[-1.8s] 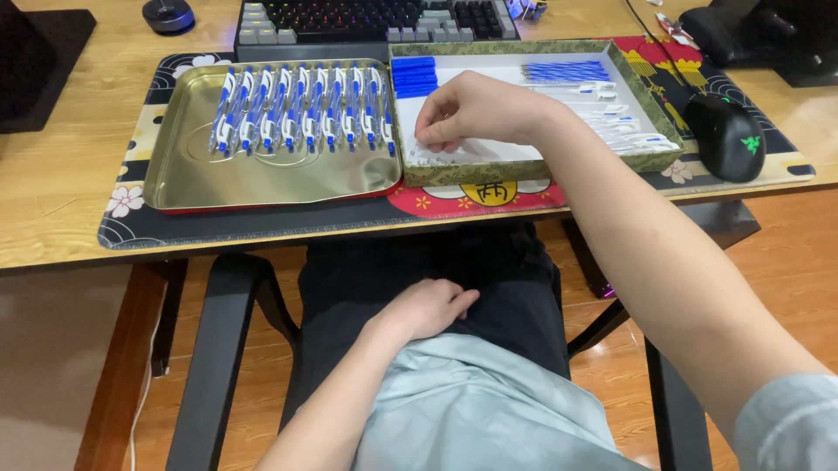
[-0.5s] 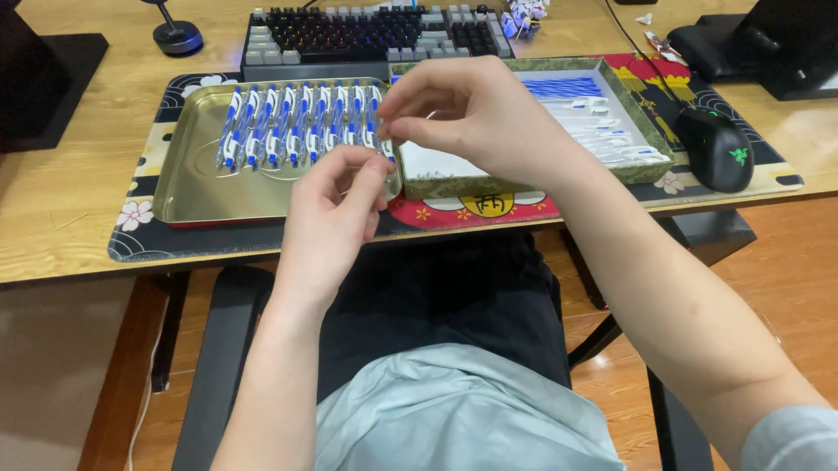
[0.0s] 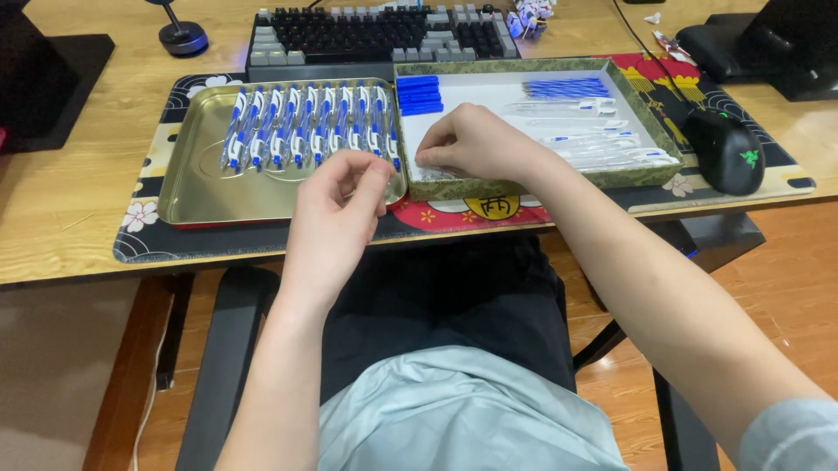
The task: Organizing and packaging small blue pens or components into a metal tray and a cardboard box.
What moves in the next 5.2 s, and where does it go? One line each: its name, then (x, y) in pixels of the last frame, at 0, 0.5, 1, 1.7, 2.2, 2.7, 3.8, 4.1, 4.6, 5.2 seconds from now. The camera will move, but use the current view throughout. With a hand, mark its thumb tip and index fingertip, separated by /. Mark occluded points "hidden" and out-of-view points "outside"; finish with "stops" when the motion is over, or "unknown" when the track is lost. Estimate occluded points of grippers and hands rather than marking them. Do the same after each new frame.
clear pen barrel with white clip: hidden (367, 192) (421, 173) (442, 172) hidden hidden (394, 205) (398, 207) (377, 205) (374, 200)
thin blue ink refill: hidden hidden hidden hidden hidden hidden hidden hidden (519, 51) (439, 192)
black computer mouse: (725, 150) (725, 150) (725, 150) (725, 150) (715, 124) (697, 126) hidden hidden (713, 149) (713, 149)
left hand: (378, 167)/(394, 170) (397, 174)/(405, 186) (411, 176)/(431, 195) (440, 191)/(452, 190) (436, 191)/(452, 191) (450, 194)/(466, 200) (427, 196)/(441, 197) (432, 193)/(447, 195) (410, 190)/(422, 190) (403, 183)/(417, 184)
right hand: (420, 161)/(415, 158) (426, 118)/(414, 127) (424, 170)/(424, 167) (450, 188)/(426, 163) (700, 118)/(726, 94) (681, 125)/(690, 107) (576, 89)/(570, 91) (578, 83)/(571, 88) (522, 64)/outside (472, 205)/(423, 187)

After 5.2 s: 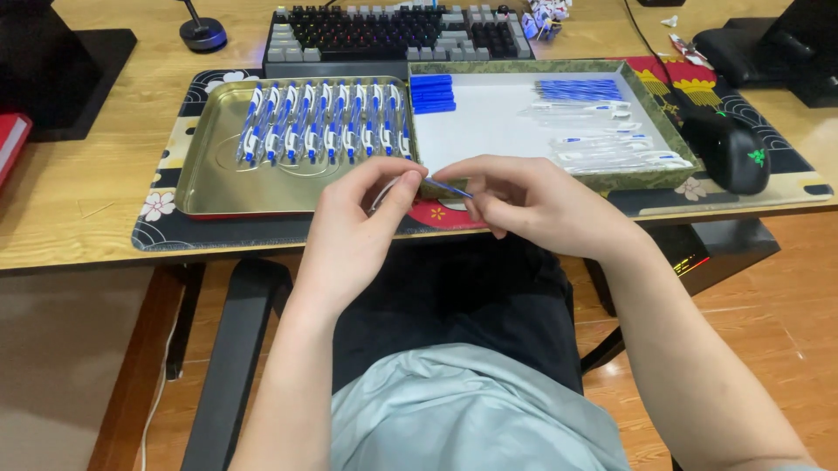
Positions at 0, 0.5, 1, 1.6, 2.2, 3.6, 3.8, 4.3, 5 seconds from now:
clear pen barrel with white clip: (384, 195) (402, 205) (423, 217) (415, 208) (407, 212) (387, 204) (390, 209) (374, 197) (369, 196)
thin blue ink refill: (448, 188) (464, 201) (473, 208) hidden hidden hidden hidden hidden hidden
blue pen plunger: hidden hidden hidden hidden hidden (473, 153) (465, 156) (420, 152) (411, 158)
left hand: (413, 178)/(426, 179) (435, 198)/(439, 200) (447, 217)/(449, 214) (441, 205)/(442, 202) (431, 208)/(434, 208) (426, 180)/(432, 179) (433, 188)/(438, 182) (410, 172)/(417, 168) (404, 168)/(417, 165)
right hand: (480, 202)/(433, 184) (498, 201)/(467, 202) (499, 205)/(477, 211) (422, 64)/(429, 104) (438, 117)/(424, 109) (431, 169)/(430, 159) (428, 168)/(423, 168) (429, 133)/(427, 136) (518, 110)/(499, 107)

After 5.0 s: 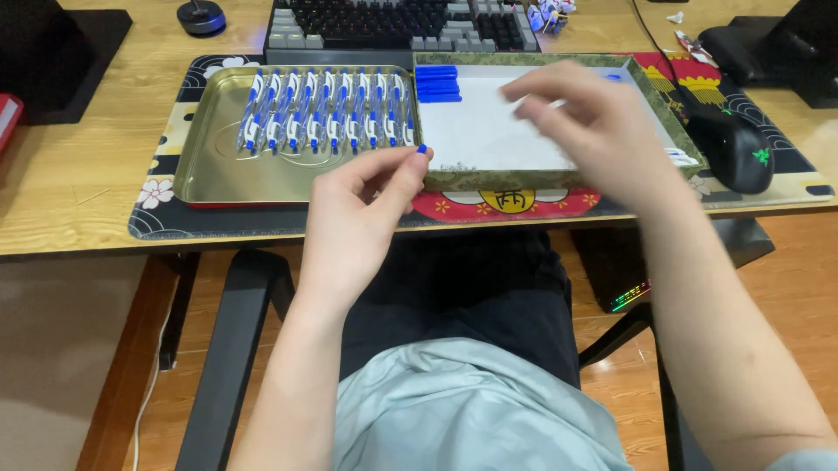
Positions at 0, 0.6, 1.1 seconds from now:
clear pen barrel with white clip: (380, 187) (361, 206) (365, 207)
blue pen plunger: (423, 149) (295, 148) (295, 147)
black computer mouse: (733, 149) (725, 130) (717, 129)
left hand: (417, 159)/(429, 157) (291, 130)/(315, 186) (290, 131)/(314, 183)
right hand: (532, 103)/(512, 99) (722, 108)/(723, 103) (701, 134)/(728, 105)

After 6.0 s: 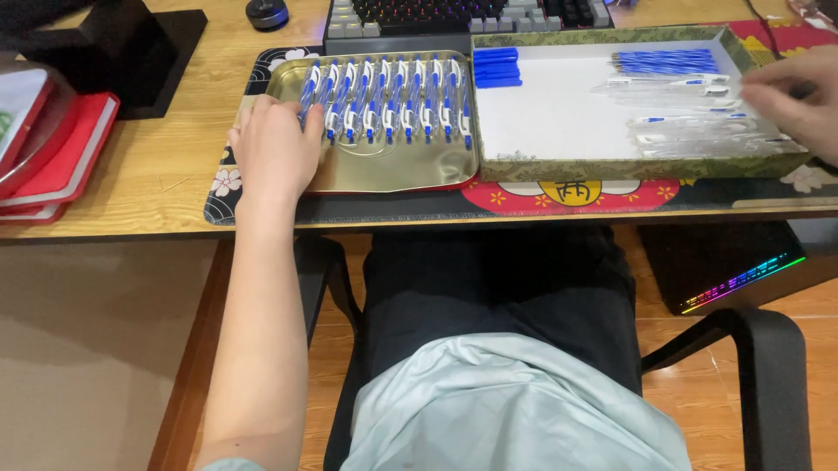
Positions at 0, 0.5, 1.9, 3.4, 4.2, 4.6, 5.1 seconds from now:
clear pen barrel with white clip: hidden (693, 130) (583, 107) (410, 143) (460, 179) (449, 183) (437, 183)
left hand: (315, 105)/(307, 128) (337, 124)/(335, 116) (527, 177)/(521, 130) (441, 132)/(447, 128) (496, 164)/(506, 160) (484, 163)/(500, 151) (480, 162)/(500, 155)
right hand: (737, 90)/(741, 74) (708, 131)/(709, 126) (527, 155)/(522, 142) (534, 128)/(532, 135) (497, 149)/(494, 151) (489, 149)/(474, 151) (674, 44)/(671, 57)

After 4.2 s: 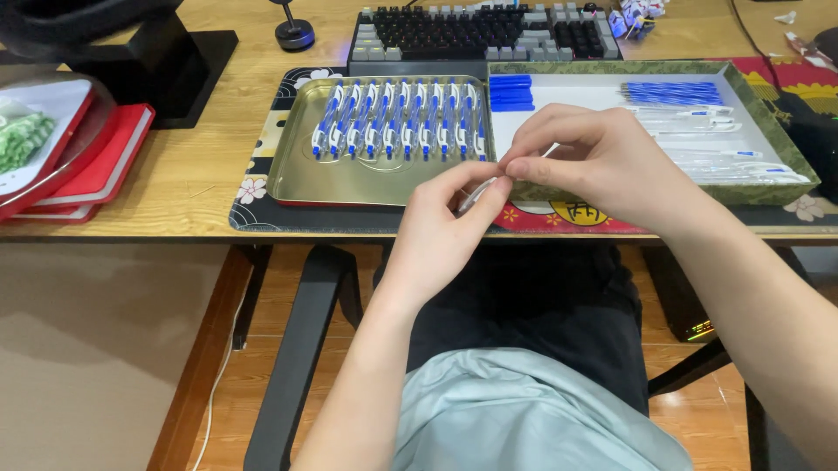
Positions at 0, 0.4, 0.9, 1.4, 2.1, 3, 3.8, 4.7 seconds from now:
clear pen barrel with white clip: (474, 196) (463, 199) (452, 199) hidden hidden outside (496, 211) (468, 189)
thin blue ink refill: hidden hidden hidden (662, 94) hidden (603, 134) (638, 124) hidden
left hand: (509, 183)/(518, 180) (497, 182)/(512, 171) (494, 181)/(512, 175) (490, 182)/(509, 174) (509, 199)/(522, 202) outside (538, 196)/(541, 209) (503, 171)/(507, 180)
right hand: (510, 169)/(506, 171) (503, 169)/(488, 170) (678, 77)/(675, 89) (679, 86)/(685, 105) (630, 73)/(608, 45) (593, 130)/(578, 109) (633, 119)/(623, 124) (564, 95)/(512, 99)

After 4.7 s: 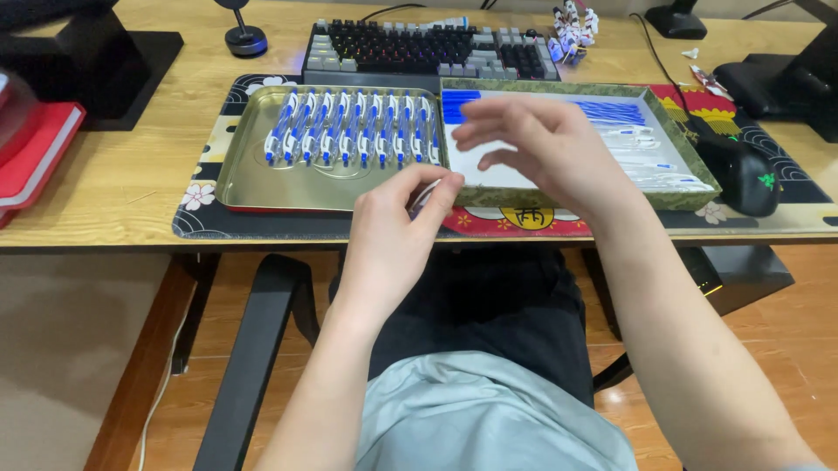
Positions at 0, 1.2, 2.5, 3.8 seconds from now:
clear pen barrel with white clip: (424, 198) (427, 205) (433, 214) (418, 206)
blue pen plunger: hidden (458, 130) (499, 177) hidden
left hand: (456, 180)/(460, 190) (461, 190)/(469, 188) (472, 196)/(481, 196) (461, 186)/(476, 190)
right hand: (508, 112)/(463, 115) (477, 132)/(464, 130) (487, 197)/(474, 194) (479, 190)/(457, 180)

